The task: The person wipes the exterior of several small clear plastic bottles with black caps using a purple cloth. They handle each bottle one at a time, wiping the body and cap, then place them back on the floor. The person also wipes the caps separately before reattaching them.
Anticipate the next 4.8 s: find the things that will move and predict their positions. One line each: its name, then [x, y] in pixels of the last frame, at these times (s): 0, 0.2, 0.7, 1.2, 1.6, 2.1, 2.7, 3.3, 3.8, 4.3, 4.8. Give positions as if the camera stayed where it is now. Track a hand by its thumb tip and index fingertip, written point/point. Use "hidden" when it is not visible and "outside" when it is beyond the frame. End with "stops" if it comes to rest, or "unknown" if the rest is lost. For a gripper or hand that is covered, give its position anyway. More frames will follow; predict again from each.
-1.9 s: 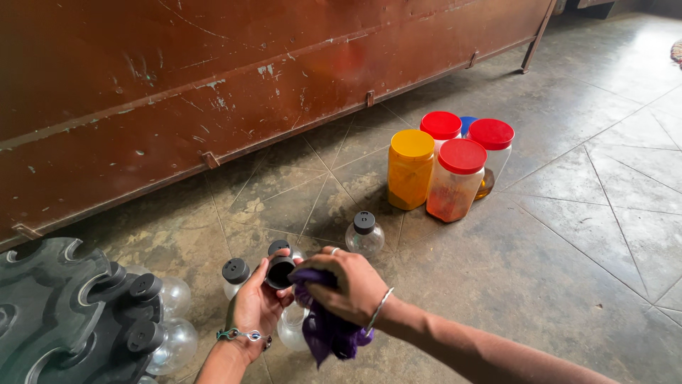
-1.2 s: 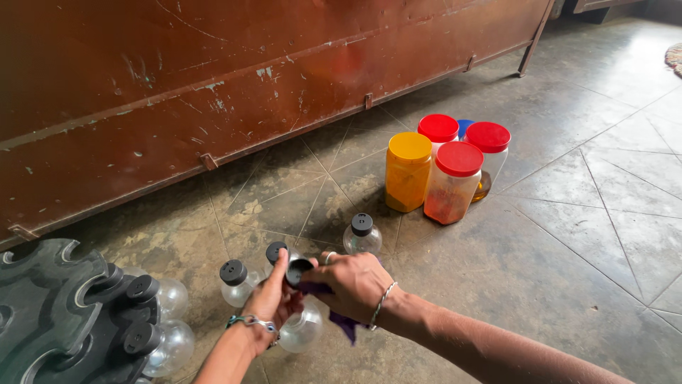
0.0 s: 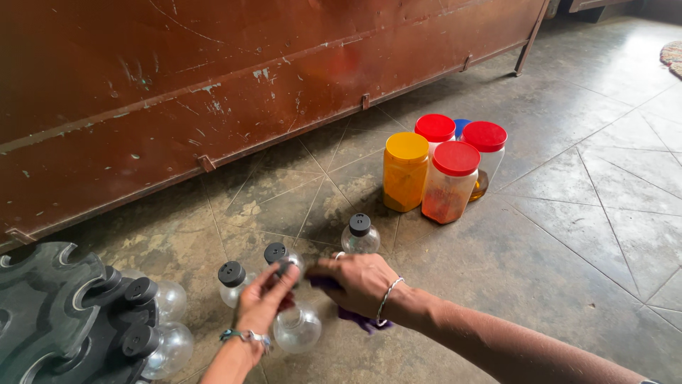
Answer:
purple cloth: [357, 317] [338, 313] [354, 331] [342, 327] [361, 342] [332, 314] [325, 333] [346, 322] stops
black bottle cap: [285, 273] [274, 257] [287, 272] [285, 268] [301, 271] [294, 283] [298, 285] [294, 290] [292, 313] [298, 324] [301, 278]
small round clear plastic bottle: [296, 327] [296, 327] [296, 327] [296, 327] [296, 327] [296, 327] [296, 327] [296, 327] [289, 341] [290, 340] [271, 312]
left hand: [293, 274]/[284, 266] [283, 265]/[274, 244] [301, 290]/[284, 261] [303, 278]/[283, 250] [312, 288]/[300, 254] [286, 277]/[302, 277] [316, 297]/[297, 270] [308, 306]/[295, 275] [307, 330]/[271, 273] [312, 361]/[294, 304] [280, 321]/[256, 283]
right hand: [320, 288]/[307, 273] [320, 274]/[315, 219] [331, 299]/[299, 252] [322, 280]/[325, 223] [322, 296]/[304, 248] [324, 265]/[323, 251] [314, 298]/[301, 279] [331, 278]/[331, 259] [304, 338]/[268, 320] [312, 338]/[279, 318] [303, 302]/[291, 263]

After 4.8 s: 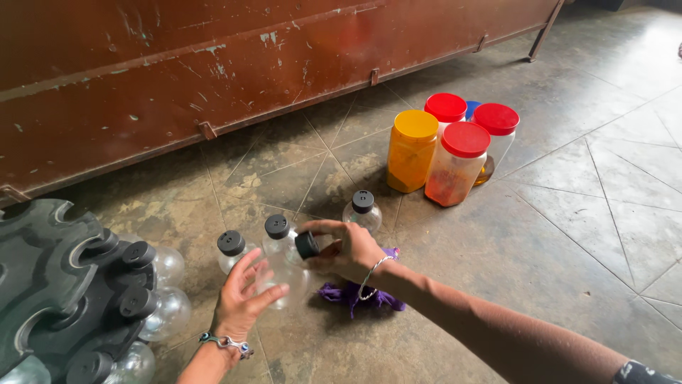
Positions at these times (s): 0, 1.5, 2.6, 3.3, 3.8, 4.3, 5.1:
purple cloth: [362, 294] [362, 294] [362, 294] [351, 255] [294, 241] [321, 289] [321, 269]
black bottle cap: [307, 245] [322, 254] [321, 261] [280, 264] [293, 257] [308, 248] [325, 243]
small round clear plastic bottle: [281, 273] [285, 268] [296, 292] [294, 294] [299, 289] [298, 280] [309, 272]
left hand: [284, 288]/[259, 250] [300, 256]/[277, 249] [289, 259]/[301, 283] [281, 275]/[280, 287] [297, 261]/[286, 261] [326, 288]/[293, 254] [334, 293]/[277, 226]
right hand: [308, 269]/[297, 230] [328, 223]/[326, 270] [316, 278]/[339, 258] [349, 298]/[346, 259] [304, 267]/[304, 249] [299, 262]/[314, 246] [299, 247]/[313, 239]

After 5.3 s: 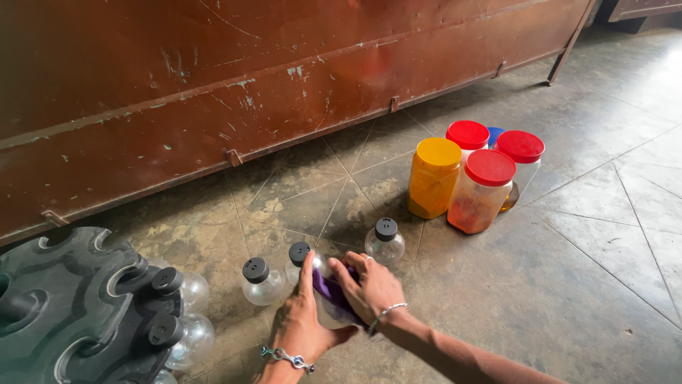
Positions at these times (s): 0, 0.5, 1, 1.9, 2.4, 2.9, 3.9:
purple cloth: [337, 293] [366, 280] [372, 328] [367, 284] stops
black bottle cap: [338, 277] [320, 288] [359, 297] [212, 275] [87, 317] [128, 338] [89, 343]
small round clear plastic bottle: [332, 306] [314, 314] [335, 320] [221, 310] [107, 355] [143, 375] [109, 372]
left hand: [350, 333]/[305, 256] [335, 321]/[298, 294] [357, 346]/[342, 296] [231, 308]/[206, 280] [69, 344]/[87, 323] outside/[36, 328] [92, 356]/[74, 308]
right hand: [333, 264]/[342, 277] [367, 258]/[368, 260] [359, 273]/[364, 277] [213, 363]/[224, 276] outside/[128, 317] outside/[167, 324] outside/[117, 326]

